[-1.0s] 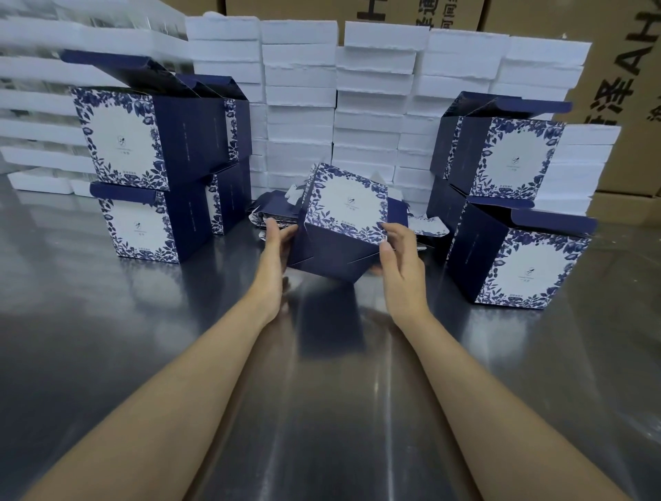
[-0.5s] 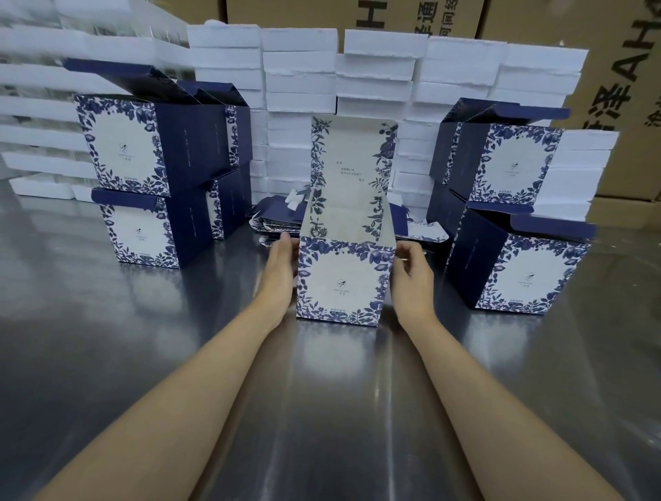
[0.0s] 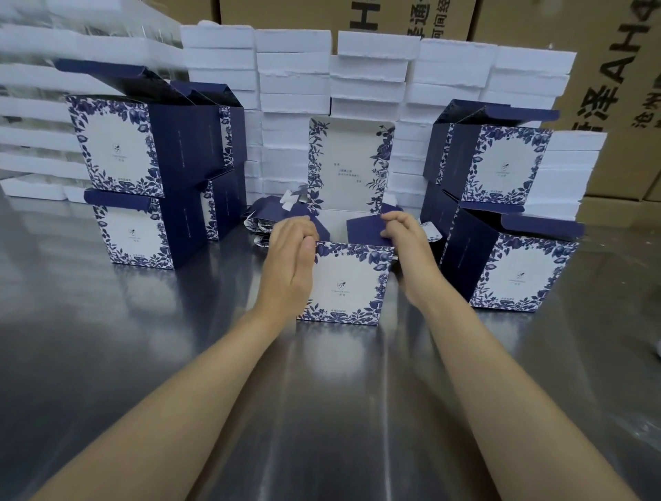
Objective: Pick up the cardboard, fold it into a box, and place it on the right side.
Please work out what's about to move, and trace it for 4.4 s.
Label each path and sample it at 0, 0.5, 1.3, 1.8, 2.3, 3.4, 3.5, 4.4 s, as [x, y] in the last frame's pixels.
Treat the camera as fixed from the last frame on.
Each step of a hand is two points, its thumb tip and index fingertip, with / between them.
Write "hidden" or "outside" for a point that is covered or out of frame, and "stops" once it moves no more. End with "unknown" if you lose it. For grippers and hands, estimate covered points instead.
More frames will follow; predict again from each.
navy floral cardboard box: [346, 267] [352, 277] [362, 291] [360, 288] [350, 277] [343, 277] stops
left hand: [302, 232]/[314, 244] [342, 221]/[320, 222] [303, 231]/[302, 241] [344, 255]/[308, 287] [330, 242]/[295, 271] [341, 267]/[340, 229] [336, 261]/[340, 224] [336, 201]/[320, 227]
right hand: [381, 232]/[376, 219] [389, 237]/[386, 223] [384, 231]/[406, 243] [387, 246]/[406, 256] [381, 238]/[396, 252] [361, 272]/[347, 234] [360, 266]/[348, 230] [354, 207]/[347, 212]

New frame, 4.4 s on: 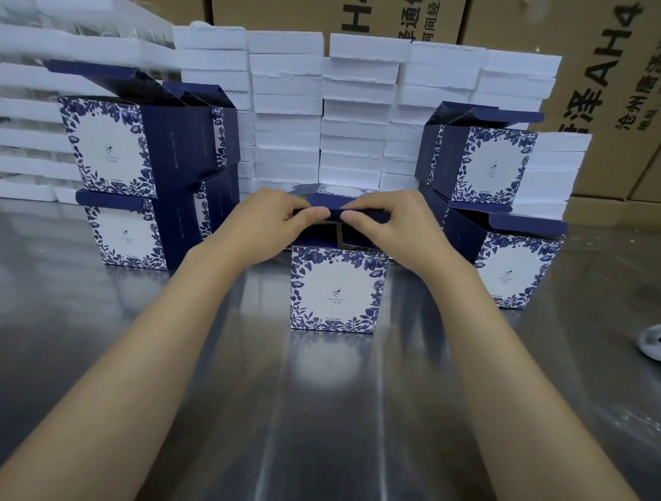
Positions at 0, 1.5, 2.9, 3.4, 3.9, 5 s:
navy floral cardboard box: [337, 274] [325, 268] [341, 277] [343, 279] [336, 267] [547, 172]
left hand: [327, 201]/[313, 227] [297, 222]/[302, 227] [315, 236]/[322, 208] [317, 234]/[323, 208] [325, 236]/[325, 230] [502, 189]/[533, 126]
right hand: [345, 208]/[338, 212] [341, 227]/[351, 221] [379, 239]/[367, 243] [390, 221]/[375, 238] [362, 255]/[355, 228] [580, 147]/[597, 116]

